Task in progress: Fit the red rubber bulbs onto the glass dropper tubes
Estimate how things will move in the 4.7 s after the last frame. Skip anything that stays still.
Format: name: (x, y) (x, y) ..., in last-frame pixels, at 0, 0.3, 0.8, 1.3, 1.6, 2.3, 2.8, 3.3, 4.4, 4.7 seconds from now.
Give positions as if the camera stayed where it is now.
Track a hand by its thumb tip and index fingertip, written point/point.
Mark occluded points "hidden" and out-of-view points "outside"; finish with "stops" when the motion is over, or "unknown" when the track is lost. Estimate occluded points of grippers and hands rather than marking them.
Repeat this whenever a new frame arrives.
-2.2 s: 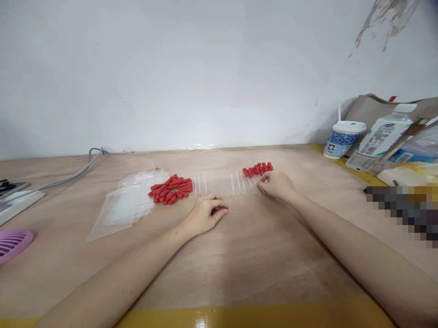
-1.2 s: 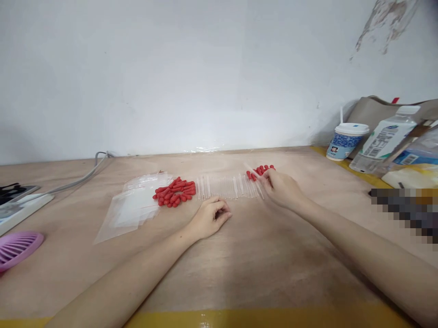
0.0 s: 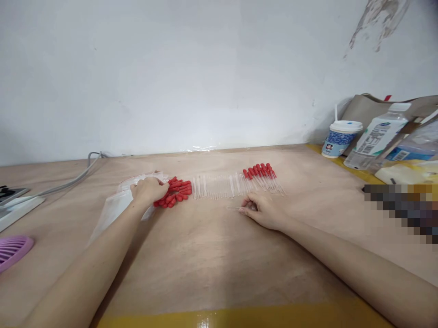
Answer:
clear glass dropper tube: (240, 209) (240, 208) (245, 198) (242, 203) (242, 206) (241, 208) (241, 208) (239, 212) (238, 212) (250, 190)
red rubber bulb: (165, 185) (168, 175) (226, 213) (225, 203) (225, 205) (225, 210) (223, 209) (223, 213) (223, 212) (237, 184)
left hand: (168, 183)/(164, 189) (170, 178)/(166, 180) (225, 217)/(230, 211) (228, 206)/(231, 204) (231, 209)/(231, 208) (233, 214)/(233, 211) (230, 213)/(231, 212) (231, 218)/(232, 214) (231, 217)/(232, 211) (229, 211)/(229, 199)
right hand: (242, 209)/(245, 209) (243, 207)/(246, 209) (253, 199)/(250, 201) (250, 205)/(245, 208) (247, 208)/(244, 211) (247, 208)/(242, 209) (251, 210)/(243, 211) (246, 212)/(242, 216) (238, 211)/(243, 221) (252, 191)/(255, 200)

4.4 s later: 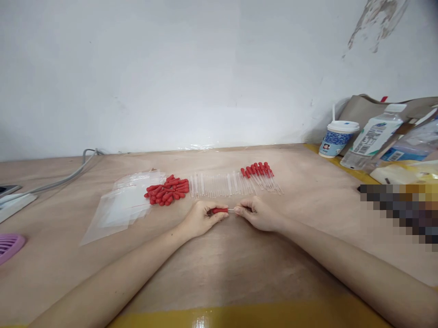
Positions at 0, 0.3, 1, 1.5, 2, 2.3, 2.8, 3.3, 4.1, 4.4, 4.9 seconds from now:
clear glass dropper tube: (235, 210) (247, 189) (270, 179) hidden hidden hidden hidden hidden hidden hidden hidden
red rubber bulb: (220, 210) (234, 183) (263, 169) hidden hidden hidden hidden hidden hidden hidden hidden
clear glass dropper tube: hidden hidden hidden hidden hidden (248, 180) (239, 205) (238, 206) (243, 196) (238, 199) (235, 202)
left hand: (228, 215)/(229, 210) (226, 210)/(226, 198) (228, 215)/(211, 216) (227, 217)/(212, 217) (227, 218)/(212, 218) (227, 217)/(217, 218) (196, 192)/(192, 194) (183, 191)/(182, 189) (214, 211)/(221, 199) (223, 208)/(225, 209) (223, 204)/(225, 203)
right hand: (235, 209)/(240, 219) (249, 190)/(252, 198) (262, 174)/(267, 180) (251, 181)/(251, 187) (244, 173)/(247, 179) (250, 178)/(252, 182) (247, 205)/(249, 205) (240, 205)/(242, 207) (248, 196)/(249, 201) (244, 200)/(243, 203) (242, 204)/(239, 208)

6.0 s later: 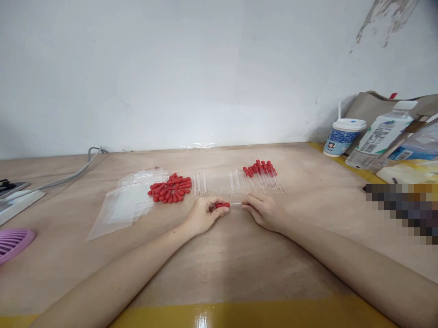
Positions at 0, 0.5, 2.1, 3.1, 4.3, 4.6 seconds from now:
red rubber bulb: (222, 205) (224, 209) (258, 170) hidden hidden hidden
right hand: (245, 206)/(243, 208) (241, 209)/(245, 214) (257, 175)/(261, 181) (267, 173)/(268, 179) (248, 180)/(250, 182) (259, 167)/(259, 176)

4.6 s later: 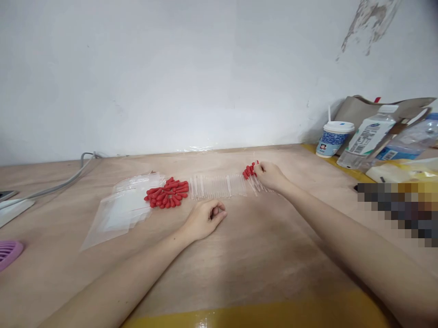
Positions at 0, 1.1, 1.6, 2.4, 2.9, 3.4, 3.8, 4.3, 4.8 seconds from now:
clear glass dropper tube: (260, 167) (248, 192) (248, 191) (235, 206) (235, 212) stops
red rubber bulb: hidden hidden (176, 160) (220, 207) (222, 214) stops
left hand: (224, 213)/(224, 214) (180, 173)/(171, 173) (177, 163)/(176, 166) (225, 210)/(228, 208) (226, 216)/(230, 215) (226, 217)/(227, 212) stops
right hand: (255, 170)/(255, 179) (252, 194)/(252, 198) (253, 193)/(249, 193) (242, 209)/(235, 209) (240, 211)/(232, 214) (244, 212)/(235, 208) (243, 212)/(238, 213) (239, 213)/(238, 218) (236, 213)/(238, 217)

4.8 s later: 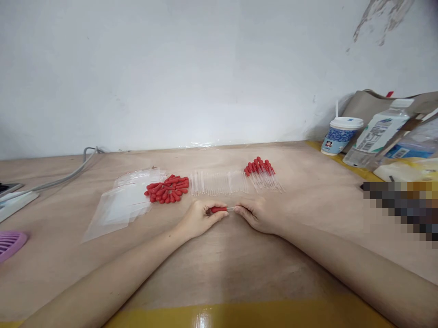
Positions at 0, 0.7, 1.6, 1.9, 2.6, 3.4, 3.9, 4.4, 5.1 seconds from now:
clear glass dropper tube: (234, 209) (235, 209) (235, 211) (236, 210) (273, 165) (269, 176) hidden hidden hidden
red rubber bulb: (219, 210) (221, 209) (220, 211) (221, 211) (265, 151) (264, 163) hidden hidden hidden
clear glass dropper tube: hidden hidden hidden hidden hidden hidden (243, 182) (245, 176) (244, 192)
left hand: (227, 213)/(228, 208) (228, 214)/(229, 211) (226, 216)/(229, 212) (224, 214)/(229, 209) (221, 209)/(224, 208) (221, 209)/(224, 208) (223, 210)/(225, 208) (222, 209)/(220, 212) (172, 175)/(174, 176)
right hand: (236, 209)/(238, 213) (239, 209)/(240, 215) (235, 208)/(241, 220) (234, 207)/(240, 220) (269, 161)/(271, 170) (263, 170)/(267, 174) (246, 181)/(250, 187) (245, 179)/(243, 180) (250, 194)/(248, 194)

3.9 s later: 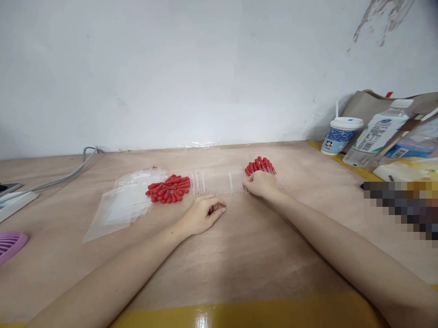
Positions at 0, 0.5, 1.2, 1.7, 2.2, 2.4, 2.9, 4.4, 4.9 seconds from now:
clear glass dropper tube: (244, 181) (246, 176) (246, 191) (246, 192) (247, 190) (239, 195) (234, 201) (235, 207) (234, 209)
red rubber bulb: hidden hidden hidden (176, 172) (215, 197) (216, 200) (219, 199) (219, 208) (219, 209)
left hand: (224, 209)/(227, 208) (223, 208)/(221, 211) (173, 175)/(175, 176) (177, 177)/(176, 176) (220, 201)/(212, 201) (219, 202)/(215, 196) (222, 202)/(226, 200) (227, 212)/(228, 208) (228, 217)/(229, 209)
right hand: (247, 181)/(251, 187) (247, 179)/(244, 179) (252, 193)/(250, 194) (252, 194)/(250, 195) (253, 193)/(250, 193) (246, 199)/(242, 199) (241, 205)/(237, 204) (241, 207)/(241, 212) (236, 209)/(240, 217)

